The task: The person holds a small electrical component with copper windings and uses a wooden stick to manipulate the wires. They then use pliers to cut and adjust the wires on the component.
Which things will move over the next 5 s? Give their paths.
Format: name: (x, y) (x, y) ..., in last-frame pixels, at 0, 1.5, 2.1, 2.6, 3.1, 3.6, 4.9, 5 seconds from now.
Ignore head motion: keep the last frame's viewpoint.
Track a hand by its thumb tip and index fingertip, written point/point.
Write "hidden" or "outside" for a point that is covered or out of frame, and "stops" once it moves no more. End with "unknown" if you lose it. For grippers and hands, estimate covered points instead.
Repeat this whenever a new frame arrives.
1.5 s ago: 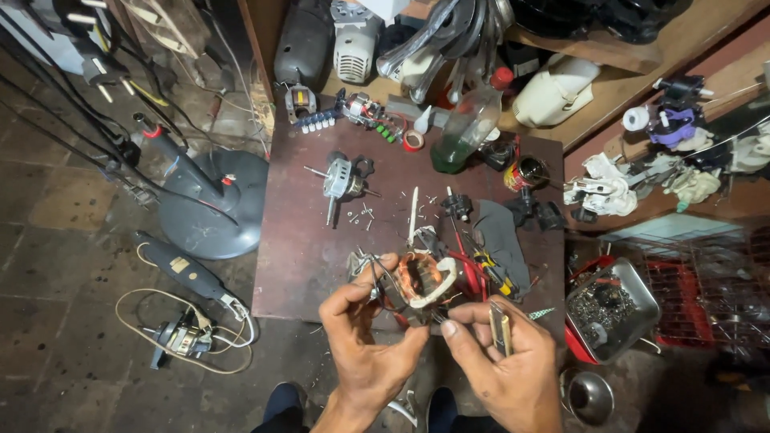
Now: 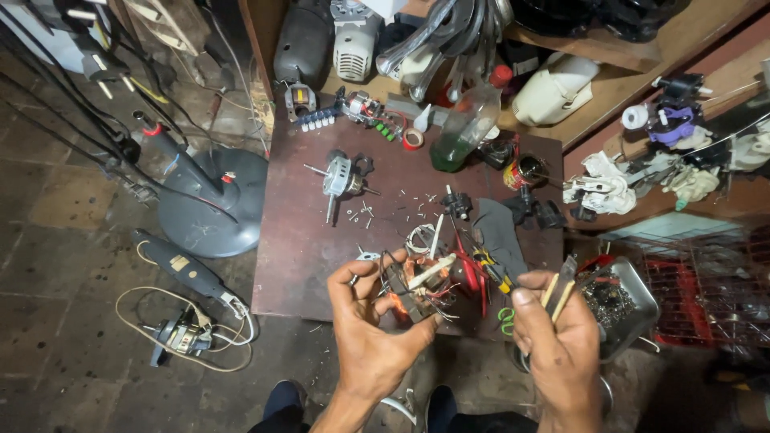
motor stator with copper windings and wires: (414, 289) (422, 295) (420, 294) (430, 309) (418, 298) (426, 302) (420, 296) (419, 296)
cream-colored utility knife: (556, 296) (535, 310) (490, 282) (512, 292) (519, 311) (529, 366) (531, 343) (529, 345)
left hand: (436, 317)/(376, 270) (448, 328)/(387, 274) (448, 326)/(372, 268) (462, 356)/(390, 274) (449, 334)/(377, 273) (451, 333)/(386, 272) stops
right hand: (520, 296)/(519, 285) (470, 316)/(489, 304) (468, 278)/(437, 280) (490, 302)/(459, 275) (475, 295)/(471, 294) (478, 331)/(476, 321) (474, 322)/(473, 312) (471, 322)/(471, 315)

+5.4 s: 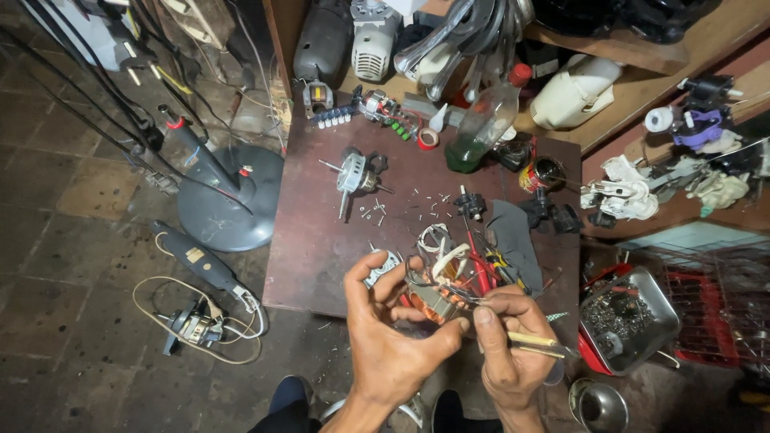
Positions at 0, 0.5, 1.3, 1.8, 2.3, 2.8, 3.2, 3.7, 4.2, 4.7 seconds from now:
motor stator with copper windings and wires: (436, 298) (446, 302) (448, 303) (449, 305) (462, 316) (462, 317) (459, 315) (450, 306) (446, 305) (443, 300)
cream-colored utility knife: (538, 344) (544, 340) (550, 340) (547, 346) (556, 344) (554, 349) (555, 348) (557, 341) (542, 358) (535, 367)
left hand: (460, 322)/(392, 260) (465, 328)/(401, 263) (461, 322)/(400, 263) (464, 326)/(403, 263) (469, 330)/(415, 265) (467, 333)/(418, 265) (467, 332)/(412, 263) (469, 331)/(405, 260) (465, 329)/(403, 260) (460, 325)/(398, 259)
right hand: (485, 312)/(486, 310) (492, 307)/(490, 305) (497, 306)/(494, 306) (491, 306)/(494, 295) (503, 306)/(499, 302) (501, 308)/(501, 304) (503, 309)/(499, 304) (500, 309)/(498, 305) (493, 316)/(496, 311) (484, 323)/(485, 316)

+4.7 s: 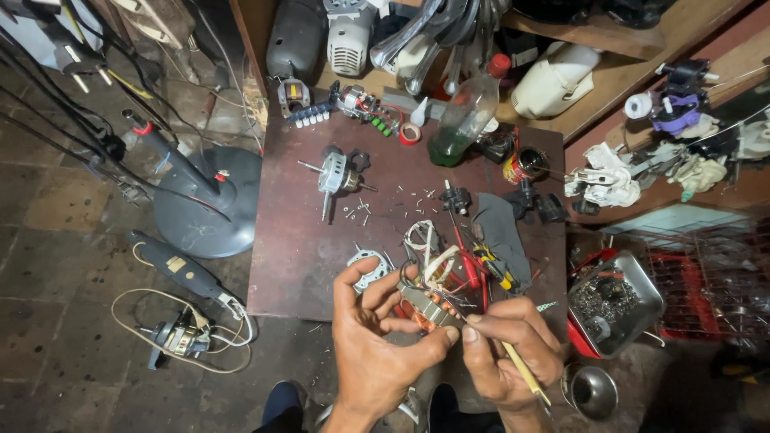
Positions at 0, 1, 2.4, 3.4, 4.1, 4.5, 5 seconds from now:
cream-colored utility knife: (525, 370) (530, 352) (544, 355) (533, 338) (528, 347) (531, 346) (528, 289)
left hand: (448, 331)/(381, 265) (453, 334)/(385, 264) (453, 340)/(396, 264) (446, 333)/(390, 280) (445, 333)/(392, 278) (446, 335)/(390, 272) (448, 330)/(387, 268)
right hand: (472, 327)/(472, 319) (482, 314)/(485, 311) (495, 326)/(487, 315) (478, 327)/(471, 322) (476, 321)/(473, 328) (481, 320)/(476, 324) (517, 295)/(505, 275)

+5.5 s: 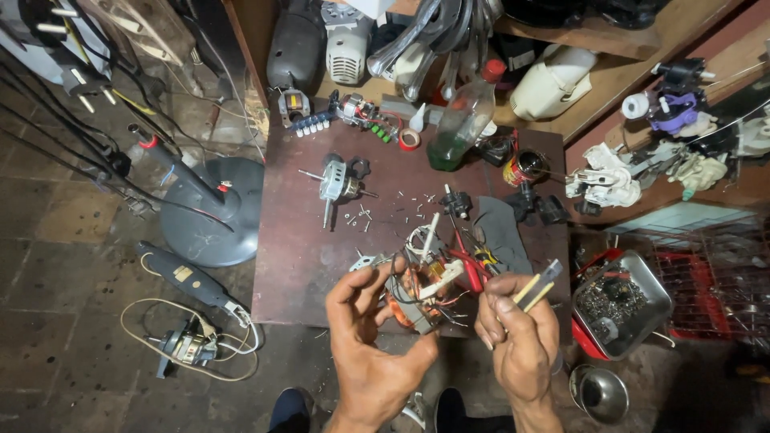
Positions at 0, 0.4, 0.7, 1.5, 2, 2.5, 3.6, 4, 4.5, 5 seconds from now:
motor stator with copper windings and wires: (416, 301) (412, 299) (408, 297) (363, 273) (300, 245) (326, 256) (366, 282) (374, 291) (376, 314) (381, 325)
cream-colored utility knife: (532, 291) (531, 296) (496, 272) (452, 264) (426, 252) stops
yellow and black pliers: (488, 261) (488, 261) (488, 261) (488, 261) (488, 261) (494, 247) (535, 212) (529, 184) (447, 221) (453, 270)
left hand: (440, 330)/(371, 274) (430, 327)/(366, 274) (427, 326)/(363, 274) (371, 302)/(305, 251) (288, 276)/(267, 233) (323, 282)/(283, 230) (346, 298)/(343, 232) (345, 283)/(376, 253) (357, 322)/(385, 258) (382, 346)/(412, 271)
right hand: (501, 304)/(491, 292) (488, 302)/(482, 290) (479, 287)/(470, 273) (444, 271)/(452, 259) (424, 267)/(432, 252) (486, 278)/(503, 252) (567, 239)/(560, 216) (540, 249)/(538, 206) (474, 290)/(460, 267) (490, 326)/(450, 291)

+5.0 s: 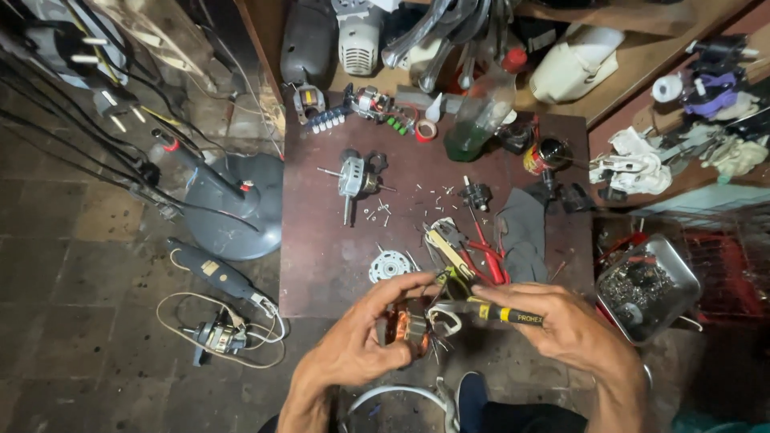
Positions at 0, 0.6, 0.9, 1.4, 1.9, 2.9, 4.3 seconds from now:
motor stator with copper windings and wires: (408, 328) (397, 335) (392, 332) (391, 350) (398, 345) (419, 345) (436, 350)
yellow and black pliers: (493, 312) (495, 304) (519, 271) (481, 314) (473, 335) (492, 313) (512, 276)
left hand: (410, 349)/(437, 275) (382, 337)/(420, 273) (386, 331)/(418, 272) (382, 360)/(428, 300) (399, 366)/(439, 296) (412, 358)/(451, 295) (445, 367)/(478, 317)
right hand: (514, 323)/(474, 290) (499, 321)/(476, 317) (529, 314)/(494, 253) (483, 326)/(457, 285) (503, 351)/(459, 304) (508, 332)/(478, 272) (499, 299)/(484, 290)

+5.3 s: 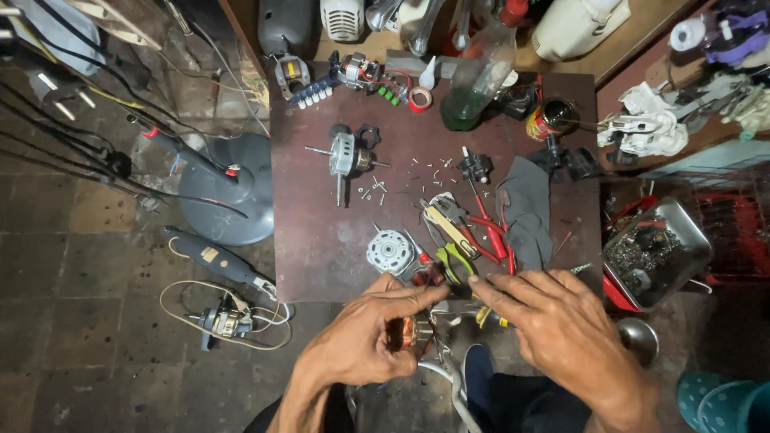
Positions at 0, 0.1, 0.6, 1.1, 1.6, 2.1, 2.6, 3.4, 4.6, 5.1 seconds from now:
motor stator with copper windings and wires: (410, 333) (411, 334) (398, 334) (374, 325) (357, 310) (363, 307) (399, 327) (378, 276) (321, 263) (333, 255)
yellow and black pliers: (484, 314) (481, 316) (468, 315) (437, 288) (505, 224) (526, 225) (535, 238) stops
left hand: (404, 355)/(450, 287) (400, 352)/(451, 287) (383, 350)/(439, 291) (364, 340)/(410, 275) (362, 334)/(380, 246) (357, 336)/(367, 233) (392, 362)/(427, 265) (404, 300)/(340, 230) (323, 291)/(307, 240) (336, 283)/(299, 232)
right hand: (521, 318)/(471, 281) (514, 319)/(470, 283) (490, 315)/(451, 289) (467, 286)/(451, 280) (496, 234)/(508, 215) (520, 230)/(538, 235) (438, 233)/(394, 268) (521, 248)/(511, 233) (447, 254)/(429, 260) (470, 228)/(469, 221)

